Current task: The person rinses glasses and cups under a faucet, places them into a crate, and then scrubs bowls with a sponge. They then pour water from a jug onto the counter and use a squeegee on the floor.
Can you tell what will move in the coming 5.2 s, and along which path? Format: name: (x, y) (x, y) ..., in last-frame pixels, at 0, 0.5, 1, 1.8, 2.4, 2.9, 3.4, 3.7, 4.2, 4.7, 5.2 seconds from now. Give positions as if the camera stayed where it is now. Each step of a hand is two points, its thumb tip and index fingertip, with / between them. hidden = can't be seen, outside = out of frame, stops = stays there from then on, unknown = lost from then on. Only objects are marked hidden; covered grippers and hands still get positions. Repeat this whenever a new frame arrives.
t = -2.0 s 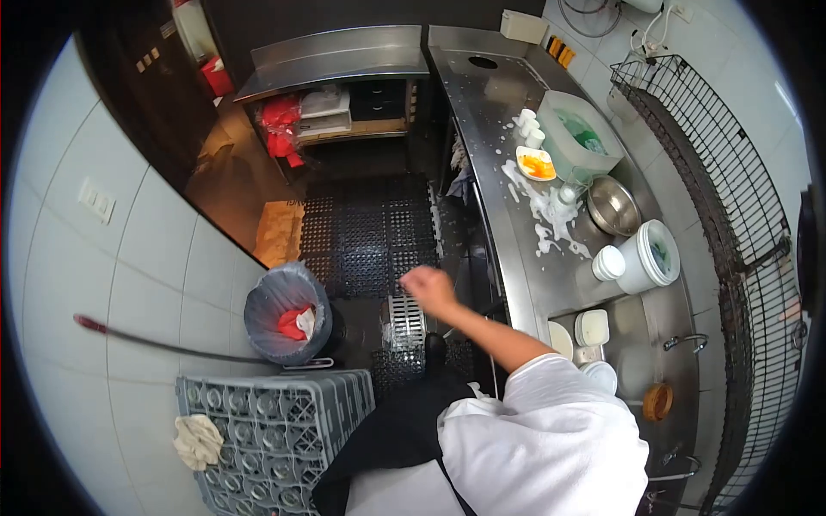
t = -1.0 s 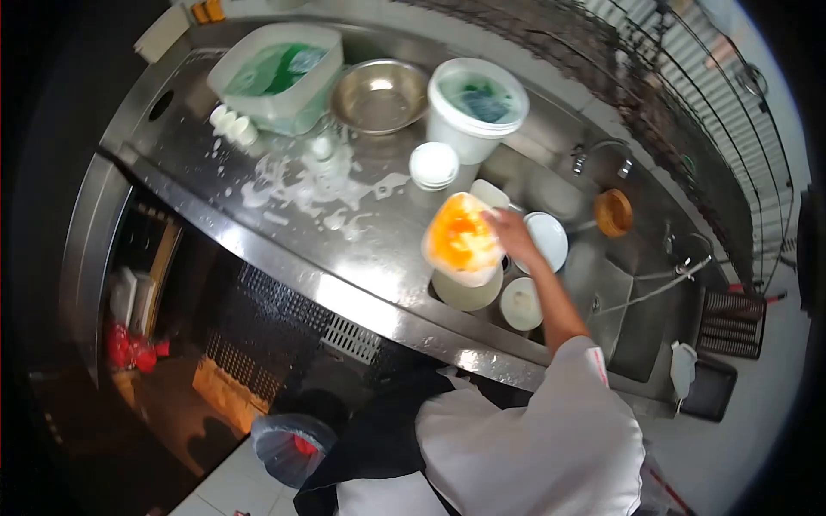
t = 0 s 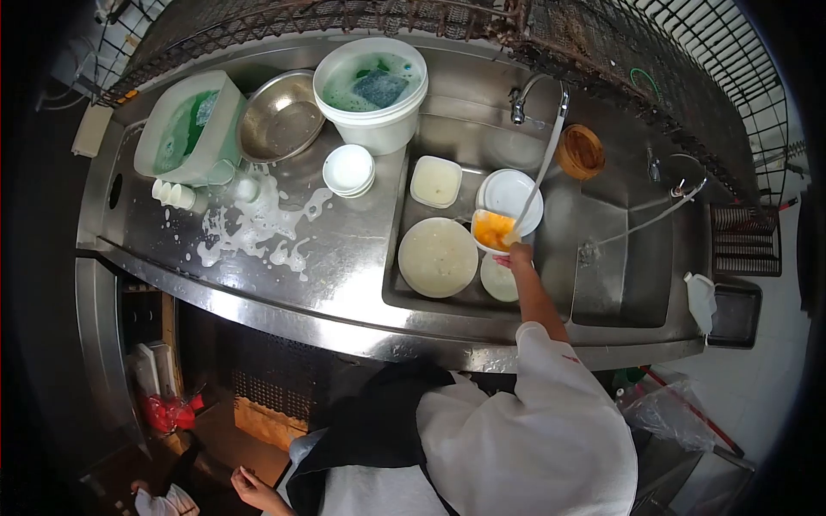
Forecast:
square white dish with orange sauce: (494, 231) (515, 221) (436, 185) stops
clear drinking glass: (240, 184) (240, 184) (240, 184) (240, 184) (246, 178) (261, 232) (407, 277) (481, 309) (622, 264) (595, 279) (598, 247)
bunch of small white cups: (174, 195) (174, 195) (174, 195) (174, 195) (177, 198) (183, 204) (196, 230) (230, 280) (404, 327) (482, 300) (517, 250)
left hand: (242, 468)/(241, 470) (242, 454)/(245, 457) (245, 473)/(250, 476) (159, 308)/(158, 308) (158, 202)/(154, 188) (172, 214)/(177, 201) (187, 241)/(186, 227) (222, 298)/(219, 279) (405, 351)/(416, 332) (496, 311)/(509, 293) (530, 261)/(531, 256)
right hand: (509, 240)/(504, 241) (524, 243)/(524, 237) (461, 199)/(456, 199) (422, 153)/(431, 134) (205, 206)/(226, 168) (223, 218)/(250, 202) (405, 277)/(388, 265) (500, 328)/(524, 299) (616, 275)/(644, 264) (599, 297)/(604, 271) (612, 275)/(621, 234)

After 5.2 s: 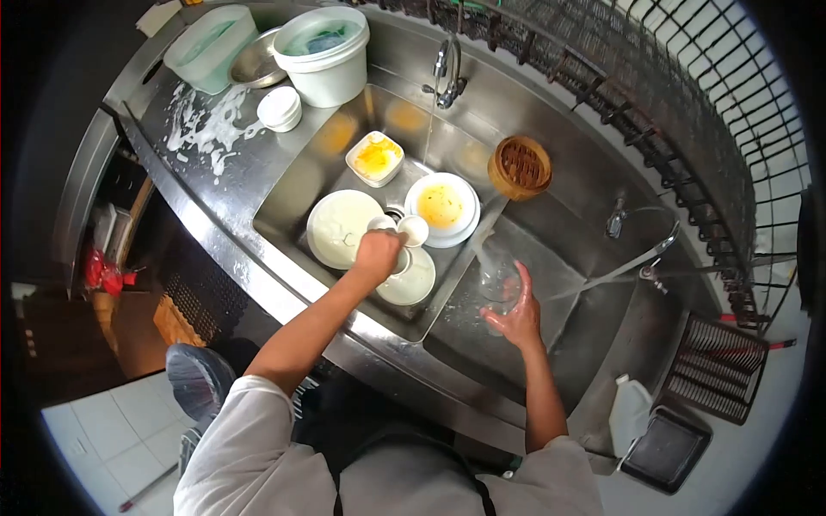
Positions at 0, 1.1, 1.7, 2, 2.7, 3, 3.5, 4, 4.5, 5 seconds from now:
clear drinking glass: (498, 280) (543, 354) (528, 339) (517, 316) (541, 348) (527, 339) (519, 322) (579, 378) (536, 421) (334, 345)
bunch of small white cups: (399, 240) (526, 290) (479, 290) (497, 283) (503, 285) (481, 284) (505, 285) (556, 306) (287, 329) (135, 353)
left hand: (393, 248)/(398, 244) (509, 284)/(516, 275) (478, 296)/(479, 291) (497, 292)/(496, 292) (495, 287)/(496, 285) (483, 291)/(481, 287) (505, 292)/(505, 288) (559, 296)/(569, 294) (289, 323)/(302, 294) (137, 344)/(139, 335)
right hand: (486, 311)/(519, 265) (537, 343)/(561, 334) (516, 349)/(537, 329) (511, 332)/(525, 304) (530, 353)/(554, 335) (518, 350)/(541, 329) (511, 337)/(528, 308) (608, 366)/(564, 363) (570, 411)/(540, 401) (349, 343)/(325, 319)

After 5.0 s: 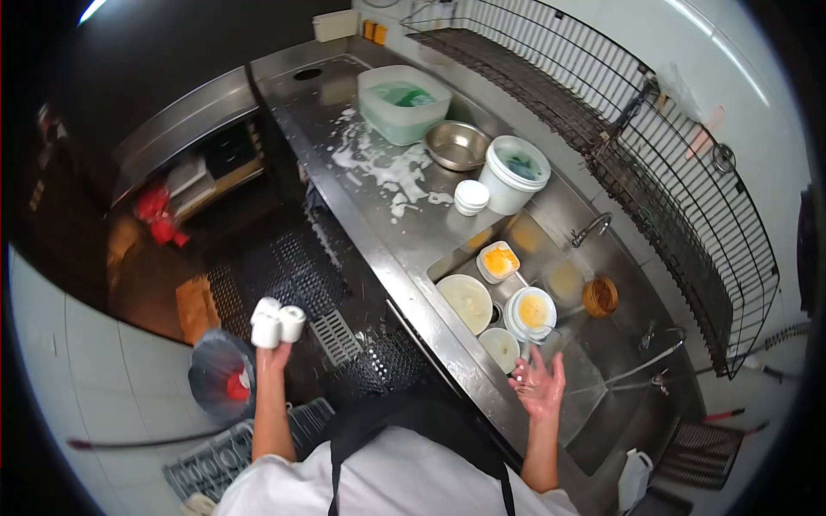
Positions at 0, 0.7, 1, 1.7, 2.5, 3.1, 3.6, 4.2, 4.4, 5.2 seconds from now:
clear drinking glass: (537, 362) (469, 46) (462, 14) (442, 11) stops
bunch of small white cups: (276, 322) (190, 307) (208, 252) (270, 137) (534, 37) (495, 31) (554, 64) (604, 111) stops
left hand: (265, 314)/(271, 306) (176, 296)/(183, 291) (196, 240)/(202, 237) (267, 129)/(272, 130) (534, 30)/(546, 38) (494, 34)/(501, 27) (560, 69)/(559, 58) (596, 95)/(596, 80) (581, 70)/(585, 61) (460, 184)/(460, 181)
right hand: (561, 357)/(534, 347) (477, 59)/(486, 55) (462, 15)/(479, 8) outside (555, 39)/(570, 37) (601, 96)/(613, 100) (594, 80)/(598, 80) (460, 349)/(455, 348) (497, 286)/(494, 287) (514, 161)/(528, 160)

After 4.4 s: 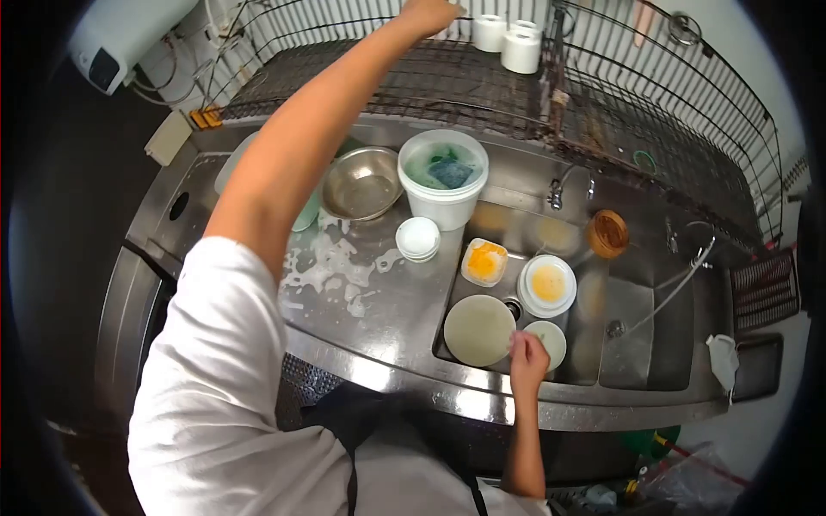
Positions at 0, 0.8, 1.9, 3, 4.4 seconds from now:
blue-green sponge: (449, 172) (442, 168) (468, 262) hidden (420, 297)
small white bowl: (418, 237) (417, 238) (467, 270) (396, 282) (360, 271)
left hand: (454, 7)/outside (397, 236)/(394, 231) (467, 276)/(468, 253) (391, 267)/(398, 268) (378, 254)/(365, 257)
right hand: (519, 346)/(516, 345) (437, 171)/(452, 157) (472, 277)/(478, 258) (392, 283)/(397, 277) (431, 283)/(420, 280)

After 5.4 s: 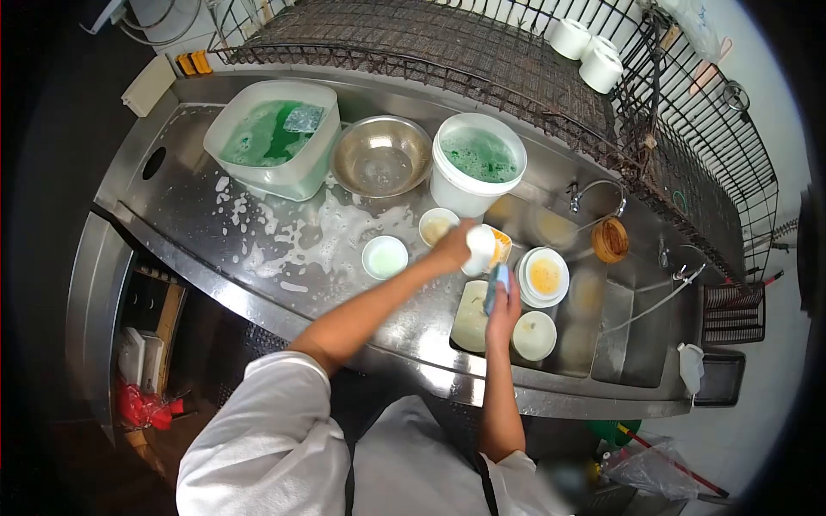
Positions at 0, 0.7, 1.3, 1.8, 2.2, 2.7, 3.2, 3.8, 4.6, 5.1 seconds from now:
blue-green sponge: (497, 289) (461, 273) (434, 232) (422, 265) (453, 300) (502, 351) (521, 358) (408, 357) (383, 392) (498, 348)
small white bowl: (479, 249) (477, 267) (438, 262) (405, 251) (389, 252) stops
small white bowl: (439, 227) (439, 227) (439, 227) (439, 227) (439, 227) (443, 229) (391, 258) outside (286, 433) (500, 345)
left hand: (463, 243)/(470, 223) (465, 260)/(465, 257) (437, 250)/(437, 242) (400, 237)/(393, 229) (386, 239)/(377, 232) (431, 225)/(428, 222) (385, 271)/(390, 251) outside/(258, 514) (296, 429)/(271, 407) (492, 352)/(489, 320)
right hand: (501, 288)/(497, 277) (462, 279)/(462, 270) (453, 241)/(438, 229) (431, 238)/(416, 241) (470, 282)/(454, 288) (521, 339)/(501, 339) (530, 344)/(511, 349) (403, 342)/(398, 347) (391, 399)/(388, 369) (504, 353)/(500, 346)

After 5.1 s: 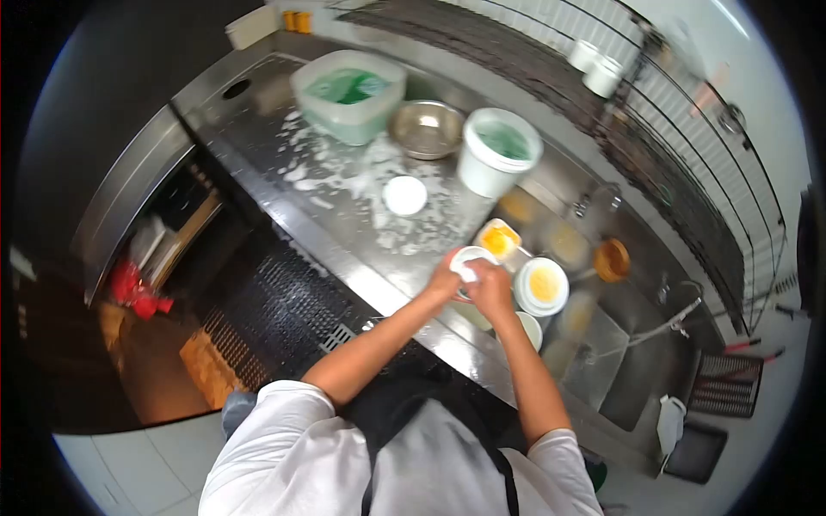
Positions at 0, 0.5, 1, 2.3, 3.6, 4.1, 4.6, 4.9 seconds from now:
blue-green sponge: (470, 272) (488, 260) (507, 247) (476, 209) (476, 202) (521, 134) (504, 136) (504, 136)
small white bowl: (405, 200) (405, 200) (405, 200) (405, 200) (405, 200) (405, 200) (400, 204) (453, 247)
small white bowl: (405, 195) (405, 195) (405, 195) (405, 195) (405, 195) (405, 195) (401, 202) (453, 245)
small white bowl: (472, 270) (523, 269) (498, 268) (438, 177) (448, 199) (402, 177) (411, 193) (472, 237)
left hand: (465, 281)/(471, 255) (509, 265)/(509, 248) (499, 258)/(499, 253) (438, 191)/(441, 175) (450, 196)/(444, 203) (389, 183)/(384, 184) (388, 202)/(387, 191) (443, 244)/(441, 227)
right hand: (475, 281)/(472, 269) (515, 270)/(514, 265) (516, 240)/(510, 229) (455, 189)/(477, 177) (478, 184)/(464, 181) (502, 146)/(494, 151) (419, 209)/(428, 199) (476, 252)/(486, 240)

